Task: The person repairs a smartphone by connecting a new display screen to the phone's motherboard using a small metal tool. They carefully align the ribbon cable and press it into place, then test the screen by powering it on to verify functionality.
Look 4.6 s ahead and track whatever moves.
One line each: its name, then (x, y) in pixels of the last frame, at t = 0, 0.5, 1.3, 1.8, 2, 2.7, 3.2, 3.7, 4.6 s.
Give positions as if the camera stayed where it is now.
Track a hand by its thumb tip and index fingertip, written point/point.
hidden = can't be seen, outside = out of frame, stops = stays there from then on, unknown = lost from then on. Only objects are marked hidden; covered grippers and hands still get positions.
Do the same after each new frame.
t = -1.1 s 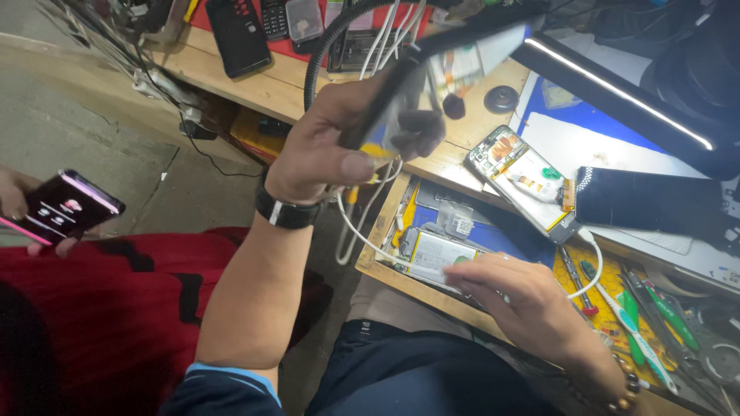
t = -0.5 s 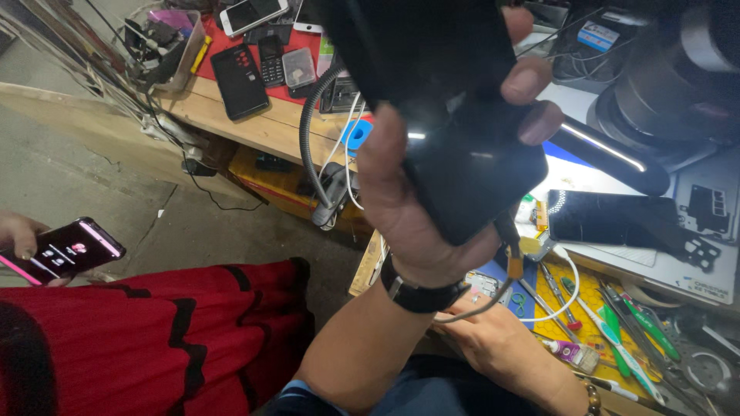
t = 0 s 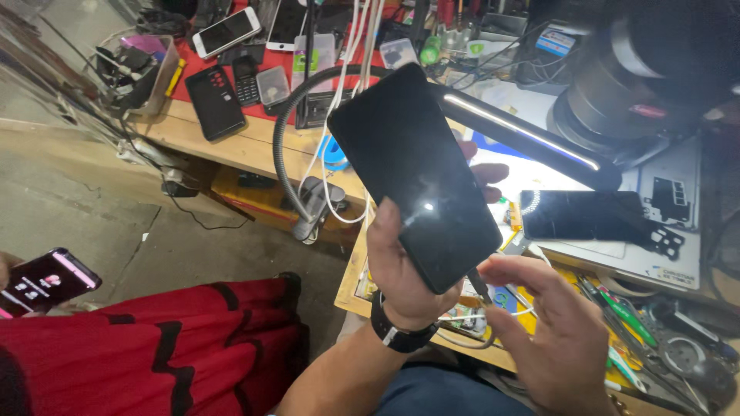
black smartphone with exposed back: (414, 177) (432, 188) (442, 190) (449, 193) (452, 198) (467, 242) (455, 257) (462, 254) (436, 252)
gray charging cable with yellow tape: (489, 314) (514, 305) (513, 310) (517, 313) (516, 323) (513, 346) (498, 355) (495, 355) (484, 372)
left hand: (375, 192)/(448, 150) (376, 182)/(452, 149) (374, 173)/(461, 153) (378, 176)/(463, 152) (383, 183)/(472, 161) (422, 224)/(464, 214) (448, 234)/(456, 220) (455, 239)/(447, 209) (434, 265)/(456, 228)
right hand: (492, 308)/(502, 271) (481, 282)/(497, 269) (491, 288)/(504, 273) (490, 291)/(509, 278) (491, 289)/(511, 283) (504, 294)/(498, 269) (486, 308)/(486, 281) (480, 291)/(485, 264) (437, 306)/(457, 250)

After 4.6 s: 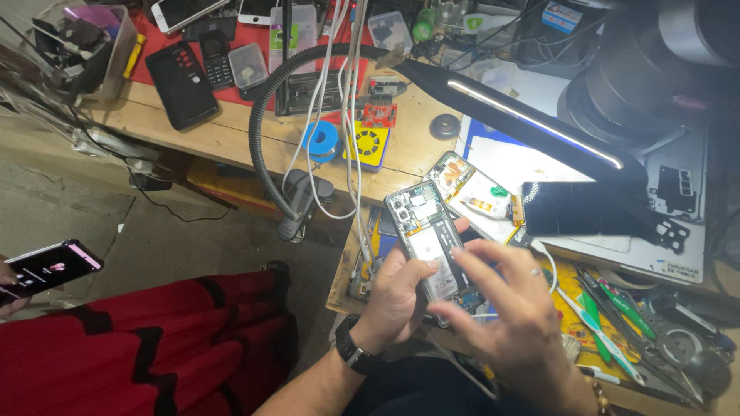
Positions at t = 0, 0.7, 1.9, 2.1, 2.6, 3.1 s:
black smartphone with exposed back: (432, 248) (443, 259) (462, 261) stops
gray charging cable with yellow tape: (486, 376) (484, 377) (487, 377) (488, 377) (492, 382) (501, 373)
left hand: (431, 264)/(453, 222) (441, 266)/(454, 232) (485, 274)/(485, 231) (484, 272)/(483, 228) (481, 276)/(480, 221) (483, 277)/(473, 226)
right hand: (436, 309)/(457, 250) (435, 288)/(456, 222) (465, 239)/(461, 226) (464, 243)/(463, 226) (464, 237)/(462, 229) (471, 255)/(459, 233)

